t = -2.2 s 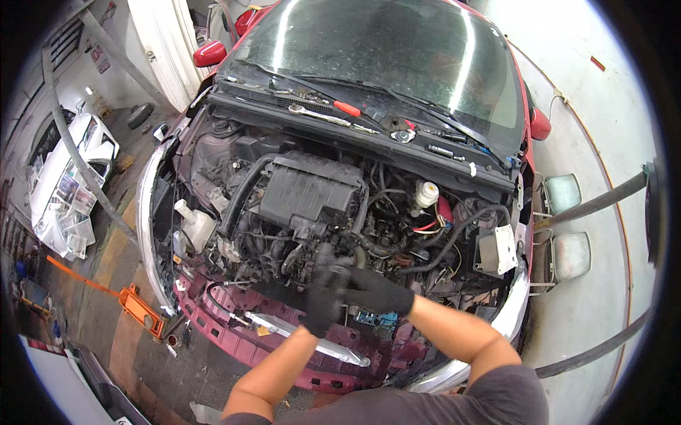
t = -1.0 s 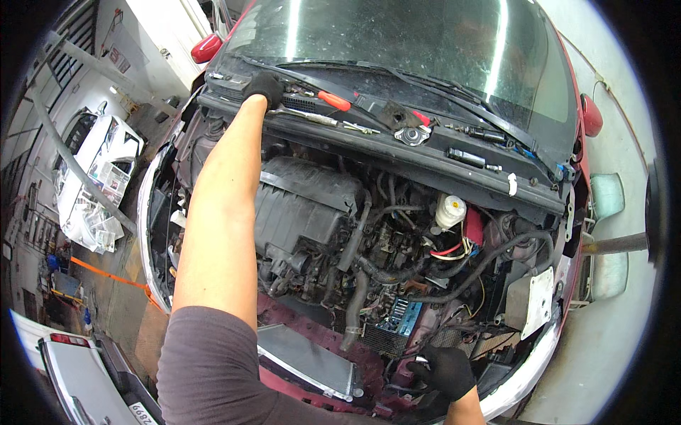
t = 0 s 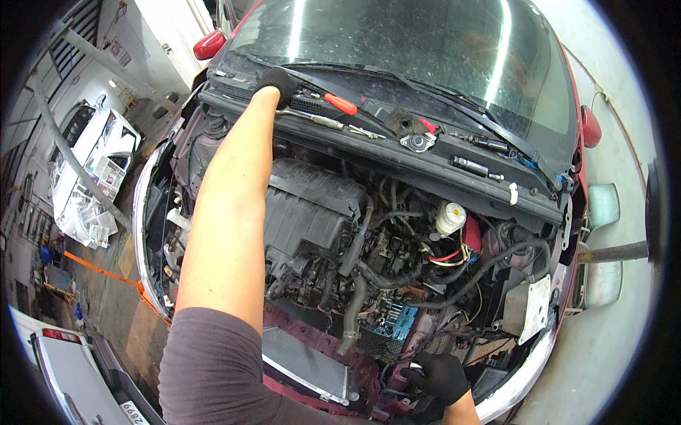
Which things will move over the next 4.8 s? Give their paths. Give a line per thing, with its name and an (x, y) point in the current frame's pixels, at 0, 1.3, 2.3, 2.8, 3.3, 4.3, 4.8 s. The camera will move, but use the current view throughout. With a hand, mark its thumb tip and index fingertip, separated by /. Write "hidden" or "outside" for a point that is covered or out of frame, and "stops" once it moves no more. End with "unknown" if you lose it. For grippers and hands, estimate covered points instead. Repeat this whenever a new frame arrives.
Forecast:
left hand: (287, 89)/(287, 85) (286, 95)/(288, 85) (298, 84)/(291, 84) (296, 82)/(285, 81) (308, 86)/(295, 84) (302, 86)/(302, 76) (296, 87)/(296, 80)

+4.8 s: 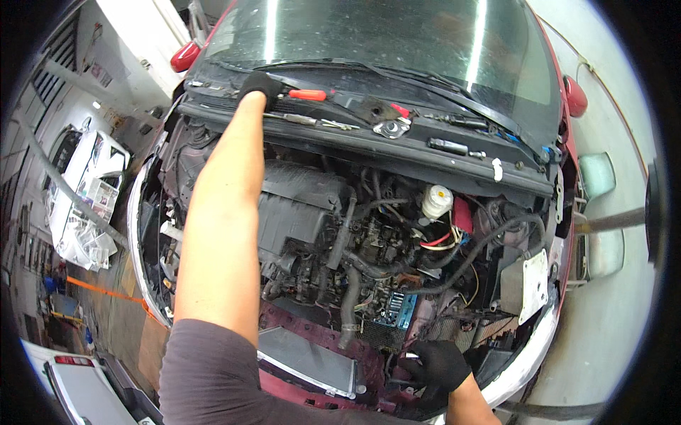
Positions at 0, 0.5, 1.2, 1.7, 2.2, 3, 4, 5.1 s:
metal housing with white square plate: (526, 286) (526, 286) (526, 286) (526, 286) (526, 286) (526, 286) (526, 286) (508, 273)
small silver bolt: (412, 356) (408, 356) (408, 358) (398, 355) (403, 332) hidden (463, 418) (452, 422)
left hand: (277, 89)/(276, 82) (255, 88)/(258, 81) (255, 82)/(259, 77) (246, 72)/(250, 67) (207, 99)/(212, 77) outside (465, 397)/(469, 388) (494, 303)/(495, 257)
right hand: (404, 366)/(410, 351) (405, 363)/(406, 353) (403, 364)/(406, 349) (403, 363)/(405, 358) (406, 345)/(408, 332) (515, 346)/(524, 342) (487, 411)/outside (459, 424)/(455, 424)

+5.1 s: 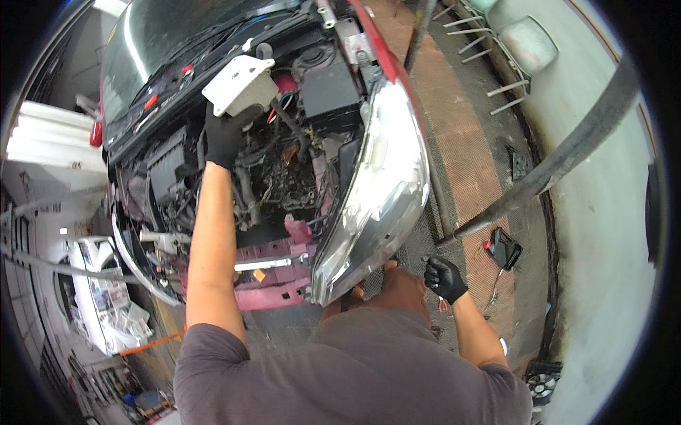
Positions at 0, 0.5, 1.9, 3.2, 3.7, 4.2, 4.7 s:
metal housing with white square plate: (240, 87) (164, 233) (169, 261) (230, 247) (272, 234) (287, 221) (295, 229)
small silver bolt: (425, 259) (399, 276) (315, 307) (264, 284) (262, 246) hidden hidden
left hand: (259, 109)/(240, 87) (176, 254)/(167, 224) (193, 281)/(164, 248) (228, 266)/(238, 238) (275, 243)/(280, 236) (302, 237)/(301, 234) (300, 242)/(299, 239)
right hand: (434, 259)/(429, 260) (407, 273)/(398, 275) (313, 305)/(306, 302) (265, 285)/(269, 285) (260, 254)/(268, 253) (292, 219)/(291, 228) (302, 243)/(306, 244)

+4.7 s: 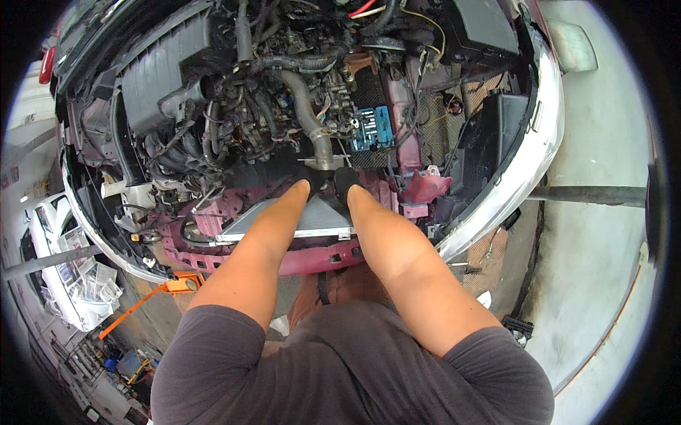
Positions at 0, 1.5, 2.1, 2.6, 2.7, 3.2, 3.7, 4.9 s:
metal housing with white square plate: (323, 165) (338, 150) (338, 142) (336, 142) (334, 143) (327, 150) (331, 146) (320, 139)
small silver bolt: hidden (341, 163) (367, 154) hidden hidden hidden hidden hidden
left hand: (327, 181)/(322, 177) (329, 144)/(341, 144) (330, 139)/(340, 136) (337, 140)/(343, 133) (332, 143)/(336, 134) (330, 149)/(331, 137) (322, 134)/(336, 133) (322, 141)/(327, 132)
right hand: (332, 183)/(335, 184) (343, 164)/(340, 169) (366, 147)/(366, 143) (367, 140)/(367, 134) (361, 141)/(362, 133) (364, 147)/(356, 145) (357, 141)/(353, 139) (331, 135)/(338, 127)

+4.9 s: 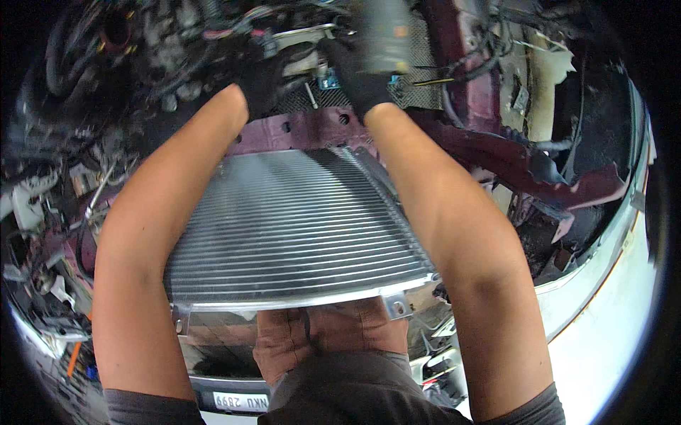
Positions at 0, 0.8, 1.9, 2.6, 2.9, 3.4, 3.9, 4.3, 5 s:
metal housing with white square plate: (301, 57) (306, 48) (313, 61) (321, 68) (317, 59) (317, 40) (333, 46) (320, 49) (316, 38)
left hand: (305, 59)/(314, 46) (310, 39)/(317, 35) (303, 55)/(322, 50) (316, 65)/(329, 57) (310, 52)/(326, 51) (299, 41)/(322, 41) (300, 48)/(300, 37) (316, 44)/(328, 36) (312, 33)/(320, 24)
right hand: (322, 50)/(334, 41) (330, 36)/(338, 31) (333, 43)/(350, 42) (343, 64)/(348, 65) (340, 59)/(346, 56) (337, 34)/(347, 35) (339, 19)/(345, 15) (336, 19)/(342, 14) (335, 19)/(341, 20)

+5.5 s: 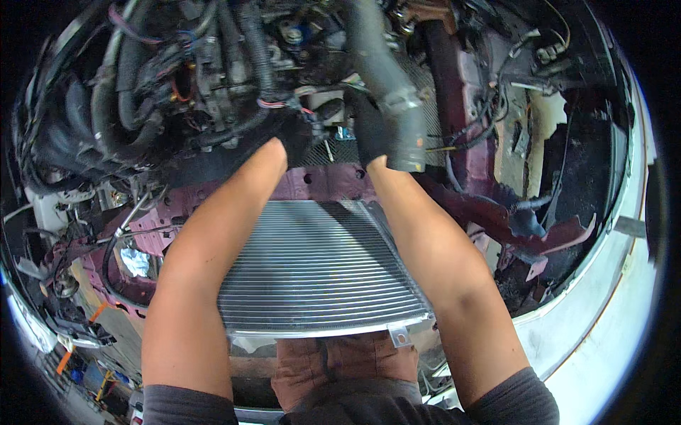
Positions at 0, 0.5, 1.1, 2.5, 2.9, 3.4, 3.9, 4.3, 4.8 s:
right hand: (354, 96)/(363, 88) (355, 95)/(360, 89) (351, 95)/(356, 86) (352, 90)/(360, 88) (355, 88)/(361, 90) (357, 88)/(365, 93) (357, 138)/(356, 137) (333, 126)/(332, 120) (345, 120)/(348, 116)

